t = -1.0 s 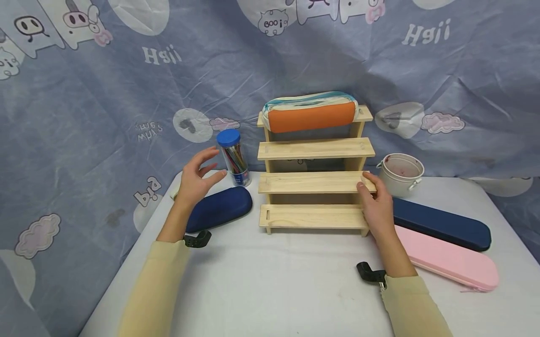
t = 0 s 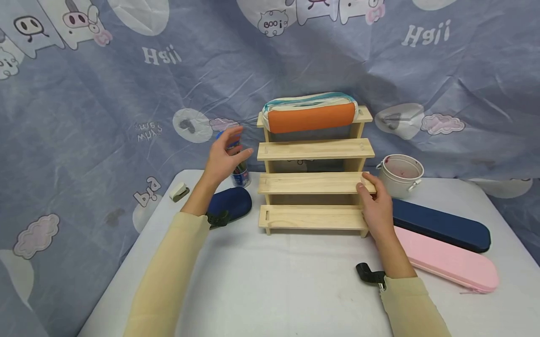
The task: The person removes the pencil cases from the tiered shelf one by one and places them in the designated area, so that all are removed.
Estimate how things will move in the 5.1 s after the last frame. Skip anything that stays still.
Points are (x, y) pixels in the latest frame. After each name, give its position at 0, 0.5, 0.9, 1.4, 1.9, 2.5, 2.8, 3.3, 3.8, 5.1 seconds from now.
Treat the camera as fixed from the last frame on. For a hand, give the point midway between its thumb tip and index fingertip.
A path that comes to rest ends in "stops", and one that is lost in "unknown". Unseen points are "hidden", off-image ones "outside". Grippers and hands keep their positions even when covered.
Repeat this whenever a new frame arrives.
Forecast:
orange and cream pencil case with teal zipper: (310, 113) (310, 113) (310, 113) (310, 112) (310, 113) (309, 115) (308, 115) (305, 119) (300, 124) (283, 146)
left hand: (253, 138) (264, 129) (273, 121) (280, 117) (282, 118) (282, 121) (282, 123) (278, 128) (270, 133) (249, 156)

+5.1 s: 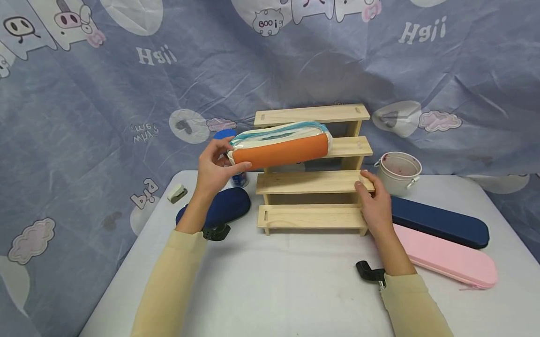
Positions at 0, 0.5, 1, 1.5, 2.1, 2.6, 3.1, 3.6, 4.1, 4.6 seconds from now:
orange and cream pencil case with teal zipper: (280, 146) (274, 159) (268, 173) (261, 188) (245, 207) (233, 215) (219, 222) (206, 231) (203, 239) (204, 243)
left hand: (246, 156) (238, 169) (232, 182) (226, 200) (209, 222) (197, 231) (184, 242) (171, 253) (169, 260) (172, 262)

